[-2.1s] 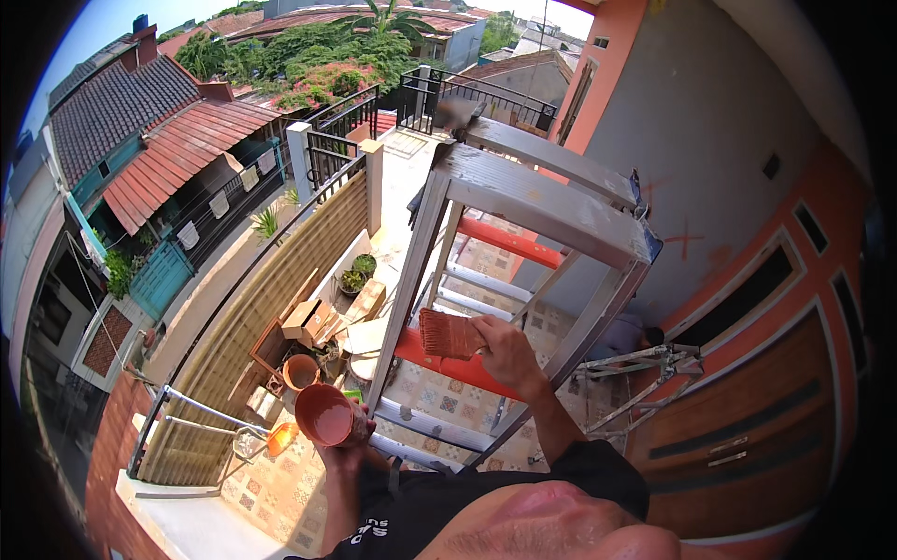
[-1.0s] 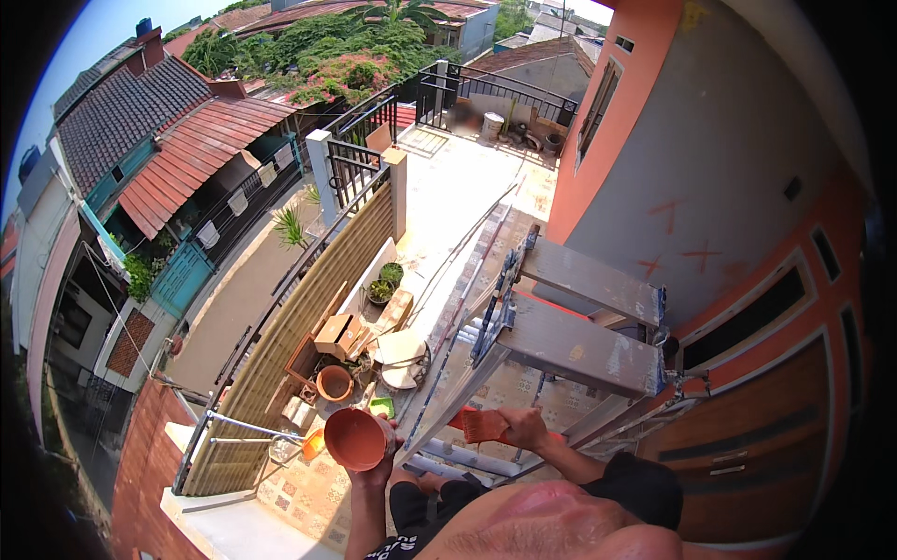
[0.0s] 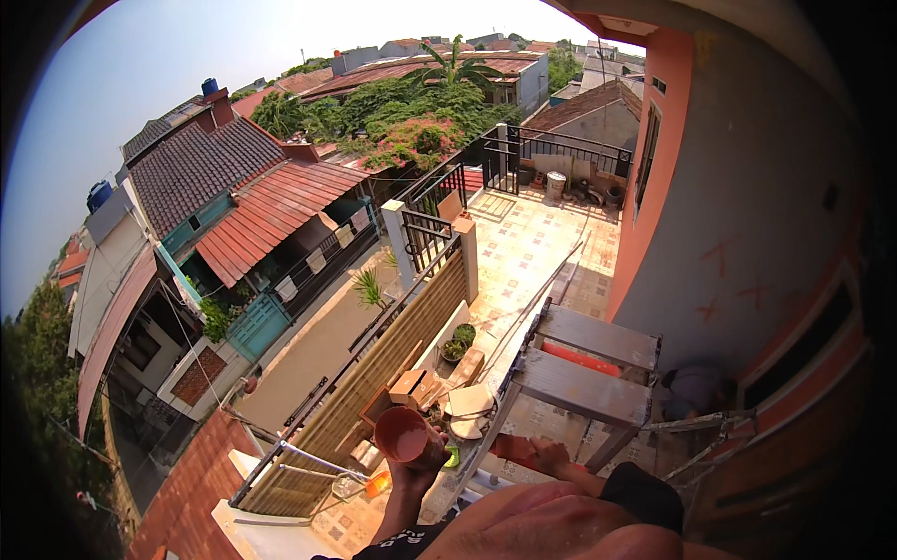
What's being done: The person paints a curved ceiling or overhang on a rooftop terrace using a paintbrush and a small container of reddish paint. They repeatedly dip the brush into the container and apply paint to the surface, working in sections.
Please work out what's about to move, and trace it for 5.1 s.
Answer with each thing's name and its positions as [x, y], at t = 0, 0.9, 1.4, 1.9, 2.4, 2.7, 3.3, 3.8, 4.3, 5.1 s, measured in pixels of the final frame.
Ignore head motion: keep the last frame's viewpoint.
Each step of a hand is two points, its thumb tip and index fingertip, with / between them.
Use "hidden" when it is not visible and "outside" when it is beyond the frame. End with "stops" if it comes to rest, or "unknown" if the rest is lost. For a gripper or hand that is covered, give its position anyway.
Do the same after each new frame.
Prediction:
small container of reddish paint: [405, 438] [407, 463] [394, 466] [391, 461] [390, 459] [396, 466] [423, 460] [454, 457] [443, 472] [441, 478]
paint-covered paintbrush: [520, 449] [520, 447] [513, 440] [518, 452] [530, 332] [527, 329] [522, 328] [537, 296] [552, 320] [550, 312]
left hand: [387, 431]/[419, 422] [396, 464]/[420, 448] [402, 461]/[407, 445] [412, 458]/[412, 441] [396, 458]/[404, 441] [392, 463]/[409, 445] [415, 457]/[434, 439] [442, 453]/[464, 434] [438, 468]/[460, 448] [436, 468]/[456, 448]
right hand: [536, 451]/[532, 445] [537, 454]/[529, 440] [538, 447]/[530, 436] [558, 453]/[559, 456] [554, 348]/[546, 335] [553, 346]/[547, 337] [550, 327]/[535, 316] [562, 303]/[552, 288] stops

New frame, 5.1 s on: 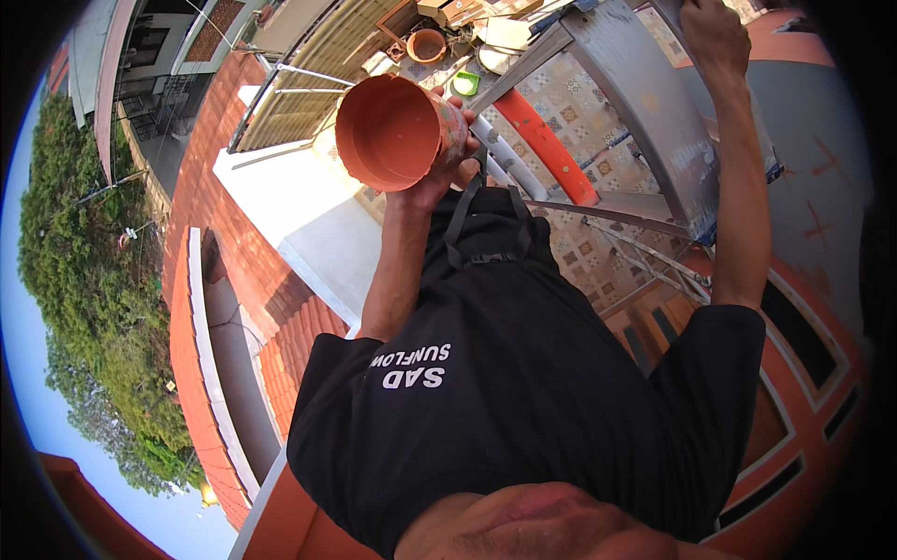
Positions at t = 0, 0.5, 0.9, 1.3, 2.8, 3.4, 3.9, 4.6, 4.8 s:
small container of reddish paint: [397, 134] [400, 84] [388, 14] outside outside outside outside outside outside
left hand: [390, 118]/[436, 91] [382, 47]/[446, 33] outside outside outside outside outside outside outside
right hand: outside [701, 15]/outside [696, 26]/outside [689, 29]/outside [674, 28]/[669, 1] [678, 20]/outside [669, 12]/outside [666, 11]/outside [672, 16]/outside

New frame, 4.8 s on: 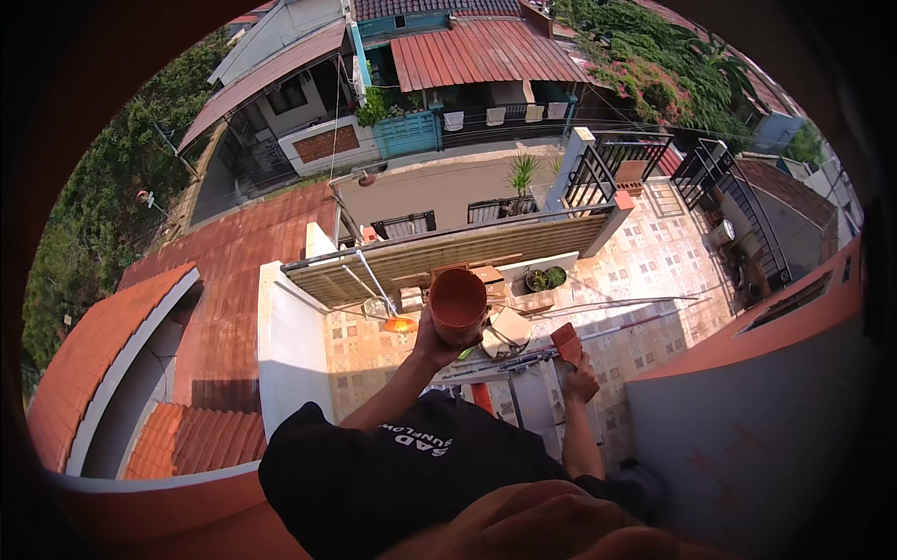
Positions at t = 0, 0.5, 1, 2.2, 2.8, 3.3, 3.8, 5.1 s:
small container of reddish paint: [457, 304] [454, 311] [469, 306] [476, 329] [478, 330] [477, 328] [482, 326] [492, 333]
paint-covered paintbrush: [569, 347] [571, 348] [573, 346] [590, 334] [576, 300] [574, 286] [578, 317] [549, 312]
left hand: [451, 300]/[471, 295] [435, 302]/[466, 297] [443, 297]/[472, 293] [445, 318]/[476, 312] [489, 336]/[498, 320] [493, 335]/[492, 315] [470, 329]/[496, 315] [449, 315]/[491, 316]
right hand: [579, 366]/[583, 354] [580, 367]/[585, 354] [579, 362]/[585, 353] [588, 351]/[594, 347] [574, 333]/[577, 313] [602, 323]/[581, 320] [572, 332]/[573, 313] [554, 301]/[562, 286]

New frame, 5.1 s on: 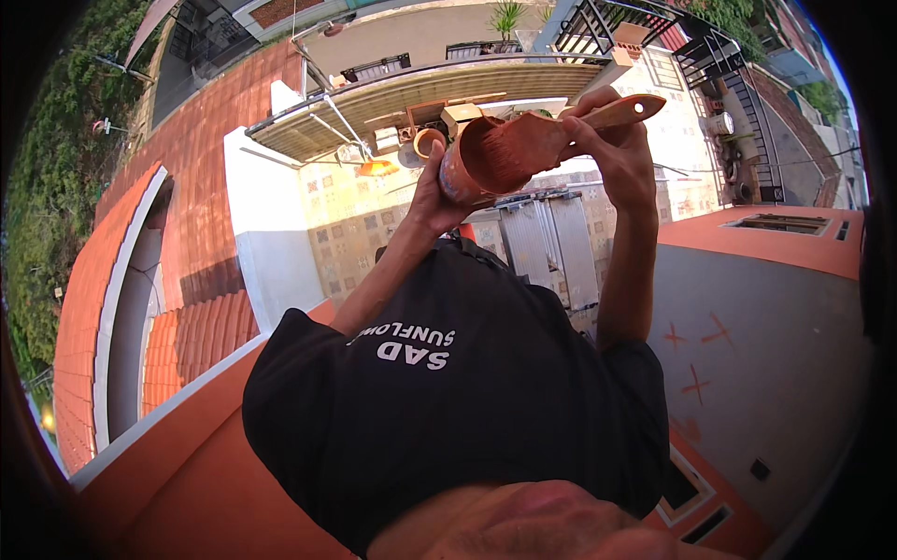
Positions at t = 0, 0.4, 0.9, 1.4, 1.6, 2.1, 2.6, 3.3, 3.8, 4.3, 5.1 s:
small container of reddish paint: [481, 160] [476, 158] [468, 159] [473, 159] [466, 158] [471, 140] [455, 141] [447, 156] [437, 138] [428, 136] [432, 40]
paint-covered paintbrush: [558, 136] [544, 132] [508, 134] [511, 136] [501, 167] [516, 145] [519, 120] [496, 125] [509, 113] [498, 111] hidden
left hand: [429, 139]/[479, 140] [427, 136]/[478, 138] [425, 136]/[475, 138] [428, 135]/[479, 137] [431, 140]/[475, 132] [427, 121]/[472, 116] [412, 128]/[457, 123] [407, 139]/[451, 130] [394, 140]/[438, 124] [392, 131]/[432, 113] [384, 49]/[431, 35]
right hand: [565, 123]/[576, 107] [542, 128]/[557, 116] [485, 150]/[499, 139] [492, 147]/[503, 137] [496, 169]/[490, 157] [495, 144]/[504, 135] [525, 109]/[537, 99] [532, 104]/[536, 98] [549, 103]/[534, 98] [525, 99]/[524, 96] unknown

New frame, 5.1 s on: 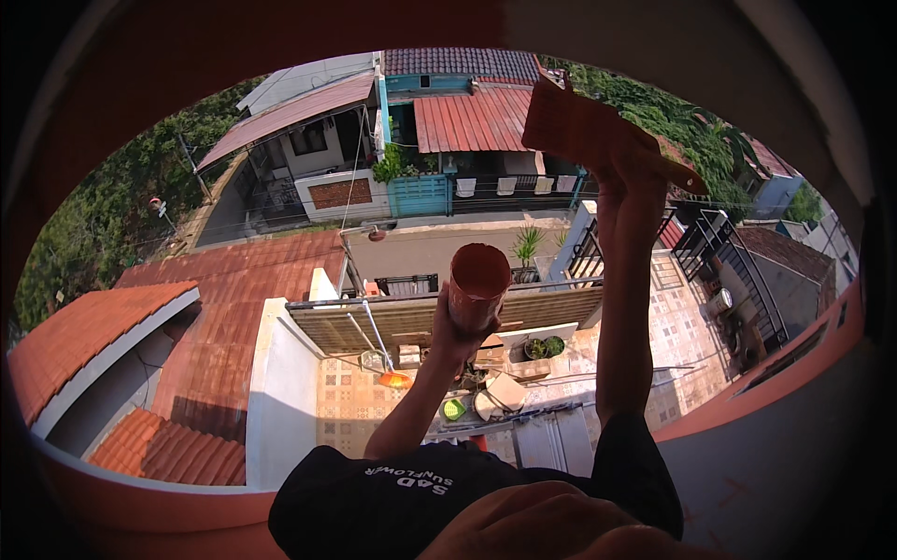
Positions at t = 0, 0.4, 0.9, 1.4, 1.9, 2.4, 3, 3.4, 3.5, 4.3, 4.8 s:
small container of reddish paint: [478, 283] [474, 253] [467, 271] [456, 287] [449, 291] [445, 293] [447, 305] [448, 309] [448, 309] [458, 321] [447, 319]
paint-covered paintbrush: [591, 134] [572, 54] [551, 90] [623, 69] [604, 79] [509, 129] [587, 89] [609, 79] [634, 79] [628, 84] [643, 93]
left hand: [445, 285]/[477, 279] [439, 256]/[477, 250] [430, 273]/[462, 268] [420, 289]/[454, 284] [414, 295]/[445, 289] [408, 295]/[441, 288] [409, 309]/[440, 301] [407, 311]/[440, 305] [407, 312]/[441, 305] [412, 319]/[446, 311] [399, 321]/[433, 312]
right hand: [620, 146]/[621, 125] [582, 62]/[599, 50] [539, 74]/[539, 54] [573, 47]/[579, 37] [577, 69]/[597, 60] [492, 110]/[482, 86] [553, 79]/[588, 65] [580, 69]/[620, 70] [610, 71]/[635, 77] [648, 100]/[660, 86] [645, 102]/[670, 92]

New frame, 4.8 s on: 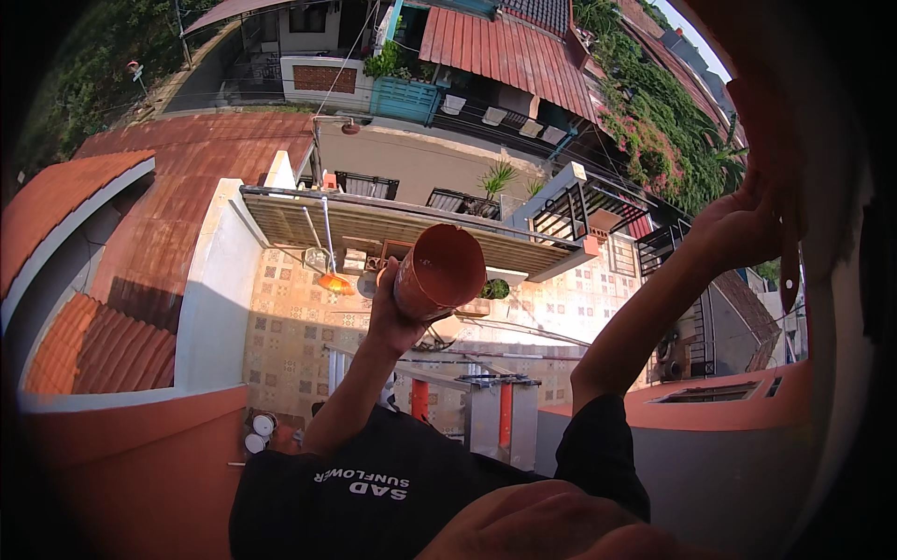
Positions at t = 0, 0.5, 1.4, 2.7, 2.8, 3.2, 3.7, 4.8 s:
small container of reddish paint: [442, 270] [453, 268] [454, 266] [431, 277] [429, 277] [425, 276] stops
paint-covered paintbrush: [775, 161] [766, 181] [711, 171] [544, 218] [543, 216] [524, 216] [488, 244] [509, 246]
left hand: [385, 259]/[425, 255] [399, 255]/[441, 251] [395, 257]/[435, 250] [379, 271]/[419, 261] [377, 270]/[418, 261] [374, 271]/[412, 260] stops
right hand: [775, 172]/[795, 179] [752, 168]/[778, 174] [712, 182]/[727, 183] [584, 235]/[567, 222] [576, 237]/[562, 224] [533, 248]/[541, 233] [552, 274]/[529, 254] [564, 283]/[546, 264]

